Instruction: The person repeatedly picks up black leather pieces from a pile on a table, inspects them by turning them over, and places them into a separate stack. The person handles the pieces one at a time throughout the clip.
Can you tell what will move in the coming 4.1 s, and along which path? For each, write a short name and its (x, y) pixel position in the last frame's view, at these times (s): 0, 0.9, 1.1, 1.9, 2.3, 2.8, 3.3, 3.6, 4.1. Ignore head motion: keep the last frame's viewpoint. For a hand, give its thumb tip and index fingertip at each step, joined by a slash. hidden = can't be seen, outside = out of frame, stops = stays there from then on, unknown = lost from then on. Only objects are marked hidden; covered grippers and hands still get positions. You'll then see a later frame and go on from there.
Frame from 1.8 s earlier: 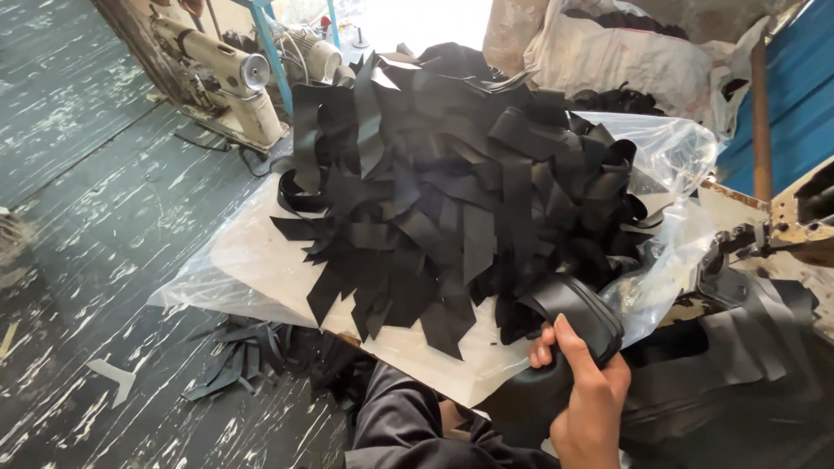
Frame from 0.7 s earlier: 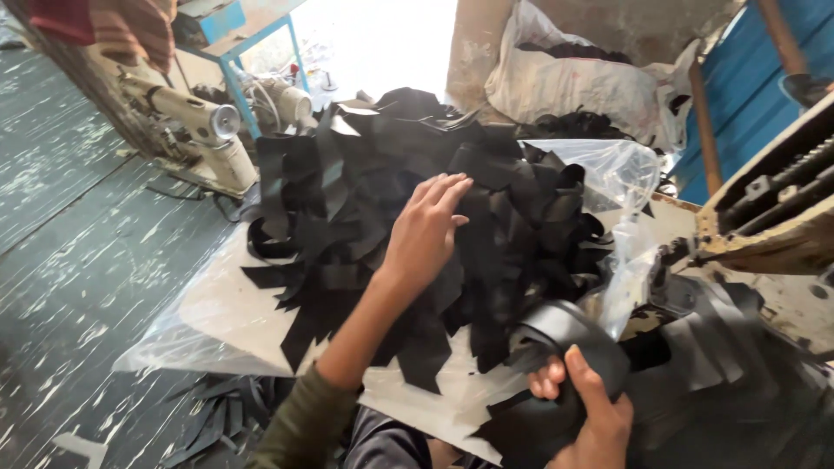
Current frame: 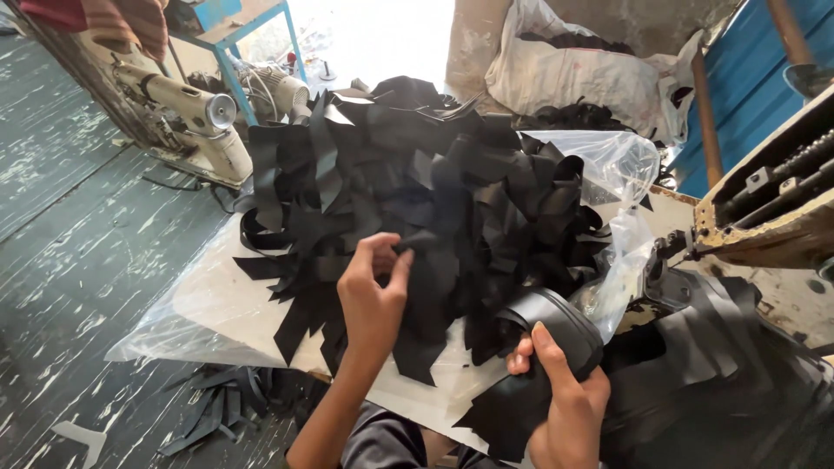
bundle of black leather strips: (550, 345) (548, 359) (568, 363) (528, 343) (555, 352) (773, 448) outside outside outside
black leather strip: (424, 267) (511, 372) hidden hidden hidden hidden hidden hidden hidden
black leather strip: hidden hidden (334, 248) (389, 296) (517, 321) hidden hidden hidden hidden
left hand: (411, 260)/(400, 244) (469, 357)/(480, 348) (325, 229)/(328, 219) (400, 298)/(379, 282) (519, 418)/(534, 317) outside/(663, 435) (831, 452)/(786, 404) outside/(760, 439) (521, 393)/(544, 377)
right hand: (542, 334)/(540, 334) (588, 349)/(567, 342) (621, 353)/(590, 340) (565, 348)/(552, 351) (516, 376)/(524, 346) outside outside outside outside

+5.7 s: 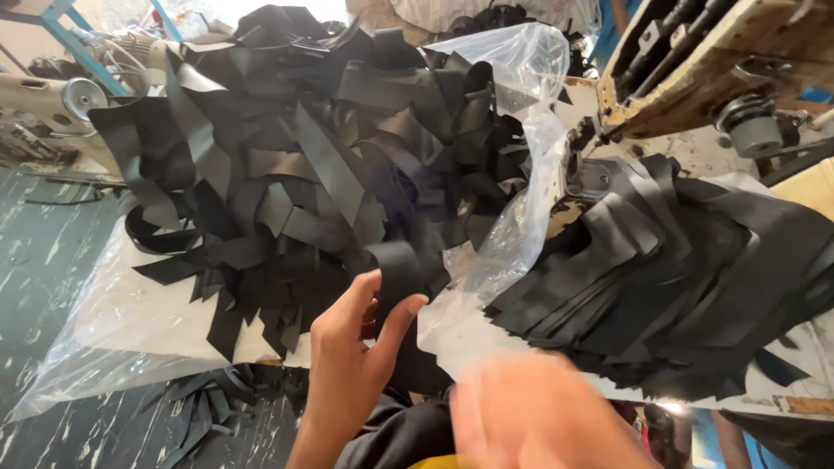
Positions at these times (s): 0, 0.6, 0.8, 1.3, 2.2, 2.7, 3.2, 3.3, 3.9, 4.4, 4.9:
bundle of black leather strips: (401, 293) (477, 341) (504, 327) (517, 320) (486, 300) (483, 332) (528, 257) (520, 256) (508, 296) (464, 327) (554, 300)
black leather strip: hidden hidden hidden (421, 262) (399, 273) (434, 315) (510, 255) hidden hidden hidden hidden
left hand: (421, 307)/(401, 292) (413, 289)/(378, 244) (453, 356)/(438, 277) (430, 323)/(436, 309) (400, 331)/(398, 295) (446, 331)/(436, 268) (404, 310)/(412, 267) (382, 298)/(404, 243) (440, 318)/(416, 237) (461, 413)/(473, 307) (350, 239)/(302, 187)
right hand: (436, 407)/(471, 337) (478, 329)/(436, 313) (522, 302)/(477, 297) (521, 295)/(514, 347) (466, 298)/(458, 304) (454, 365)/(464, 318) (517, 281)/(520, 275) (510, 287)/(514, 275) (524, 316)/(498, 309) (527, 307)/(463, 310) (579, 313)/(554, 329)

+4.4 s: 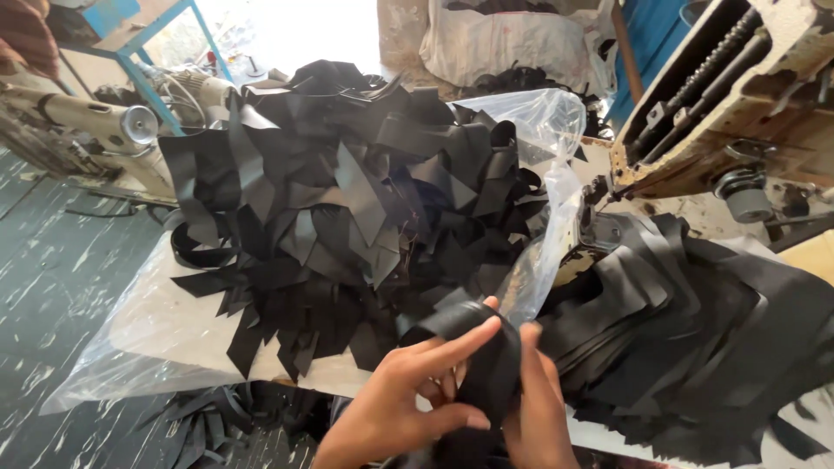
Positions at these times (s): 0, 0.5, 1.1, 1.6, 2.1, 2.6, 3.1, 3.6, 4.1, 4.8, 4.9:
bundle of black leather strips: (485, 354) (574, 337) (527, 353) (520, 341) (506, 348) (583, 347) (551, 327) (540, 333) (518, 305) (579, 332) (569, 341)
black leather strip: hidden (359, 198) (351, 165) (377, 246) (474, 299) hidden hidden hidden hidden hidden hidden
black leather strip: hidden hidden hidden hidden hidden (469, 243) (493, 333) (514, 351) hidden hidden hidden
left hand: (480, 438)/(497, 335) (383, 261)/(346, 209) (354, 172)/(325, 148) (378, 254)/(376, 231) (466, 289)/(466, 274) (457, 269)/(466, 246) (507, 319)/(504, 314) (511, 343)/(546, 302) (503, 324)/(491, 241) (451, 273)/(462, 216) (448, 276)/(459, 223)
right hand: (546, 341)/(482, 339) (598, 351)/(573, 365) (539, 366)/(530, 367) (524, 338)/(515, 350) (537, 344)/(482, 332) (586, 353)/(573, 349) (531, 330)/(524, 321) (574, 322)/(547, 311) (511, 337)/(498, 321) (573, 335)/(552, 332) (567, 336)/(547, 335)

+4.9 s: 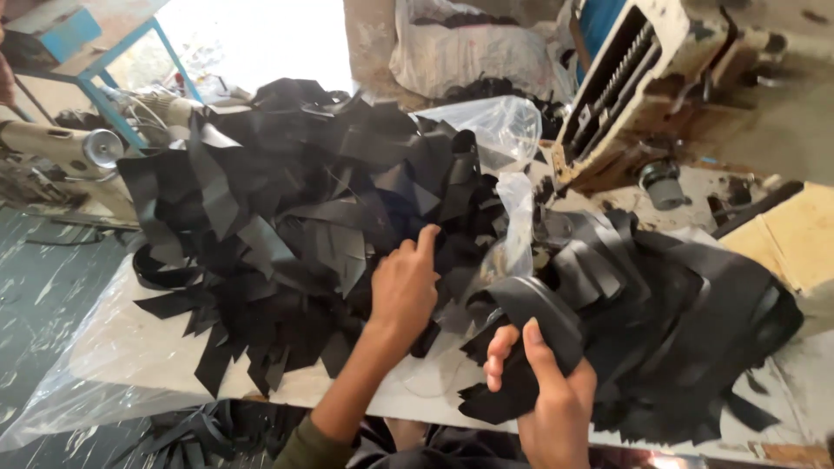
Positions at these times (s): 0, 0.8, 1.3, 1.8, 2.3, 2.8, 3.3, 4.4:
bundle of black leather strips: (534, 332) (522, 314) (507, 307) (498, 316) (535, 324) (486, 324) (503, 324) (480, 309)
folded bunch of black leather strips: (437, 261) (388, 165) (418, 187) (444, 253) (534, 313) hidden hidden hidden
black leather strip: hidden hidden hidden hidden (380, 321) (389, 286) (494, 300) hidden
left hand: (424, 279)/(431, 227) (410, 222)/(385, 143) (419, 230)/(412, 162) (360, 234)/(346, 190) (371, 326)/(361, 316) (409, 359)/(417, 287) (350, 280)/(307, 225) (421, 354)/(413, 321)
right hand: (531, 328)/(513, 329) (507, 310)/(491, 309) (483, 301)/(468, 309) (500, 312)/(479, 309) (535, 321)/(525, 305) (488, 333)/(476, 324) (493, 350)/(483, 325) (476, 307)/(487, 302)

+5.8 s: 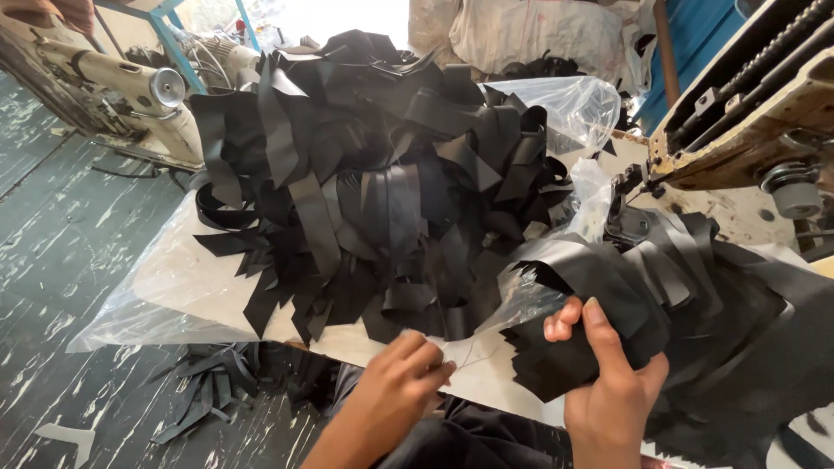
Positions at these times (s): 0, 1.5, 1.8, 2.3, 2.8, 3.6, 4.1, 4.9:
bundle of black leather strips: (593, 306) (586, 302) (537, 315) (553, 308) (556, 303) (495, 286) (517, 291) (500, 303)
black leather strip: hidden hidden hidden (415, 195) (379, 289) (468, 293) hidden hidden
black leather strip: hidden hidden hidden hidden hidden hidden (376, 249) (440, 252)
left hand: (444, 377)/(449, 367) (271, 366)/(264, 386) (311, 246)/(309, 233) (434, 201)/(406, 172) (395, 329)/(369, 323) (460, 343)/(473, 337) (402, 244)/(351, 219) (418, 245)/(398, 206)
right hand: (592, 313)/(589, 308) (612, 322)/(590, 313) (537, 311)/(526, 307) (550, 306)/(540, 306) (553, 306)/(543, 313) (487, 284)/(468, 285) (513, 286)/(500, 287) (486, 315)/(468, 307)

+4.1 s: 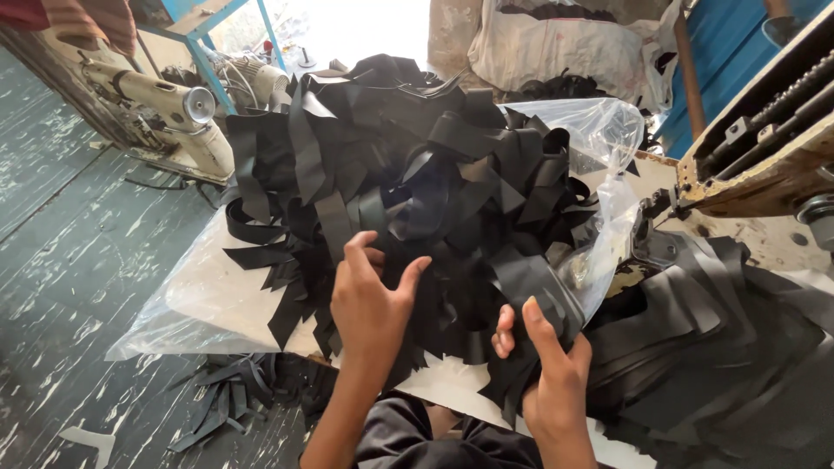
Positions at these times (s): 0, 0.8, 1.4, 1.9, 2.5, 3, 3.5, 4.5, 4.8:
bundle of black leather strips: (537, 313) (519, 324) (543, 304) (567, 317) (529, 306) (544, 331) (563, 328) (570, 323) (555, 326)
black leather strip: (395, 267) (460, 272) (526, 291) hidden hidden hidden hidden hidden hidden
black leather strip: hidden hidden hidden (395, 265) (499, 267) hidden hidden hidden hidden
black leather strip: hidden hidden hidden hidden hidden (451, 249) (469, 327) (559, 316) hidden
black leather strip: hidden hidden hidden hidden hidden hidden hidden (393, 241) (455, 239)
left hand: (420, 263)/(371, 238) (438, 266)/(419, 227) (502, 302)/(496, 271) (421, 259)/(376, 248) (504, 365)/(530, 300) (438, 272)/(449, 224) (441, 287)/(428, 268) (373, 242)/(380, 219) (422, 262)/(427, 242)
right hand: (533, 308)/(519, 308) (505, 336)/(487, 328) (480, 357)/(498, 320) (560, 323)/(549, 306) (521, 339)/(515, 303) (578, 333)/(531, 317) (574, 324)/(565, 318) (576, 336)/(565, 330) (549, 332)/(542, 329)

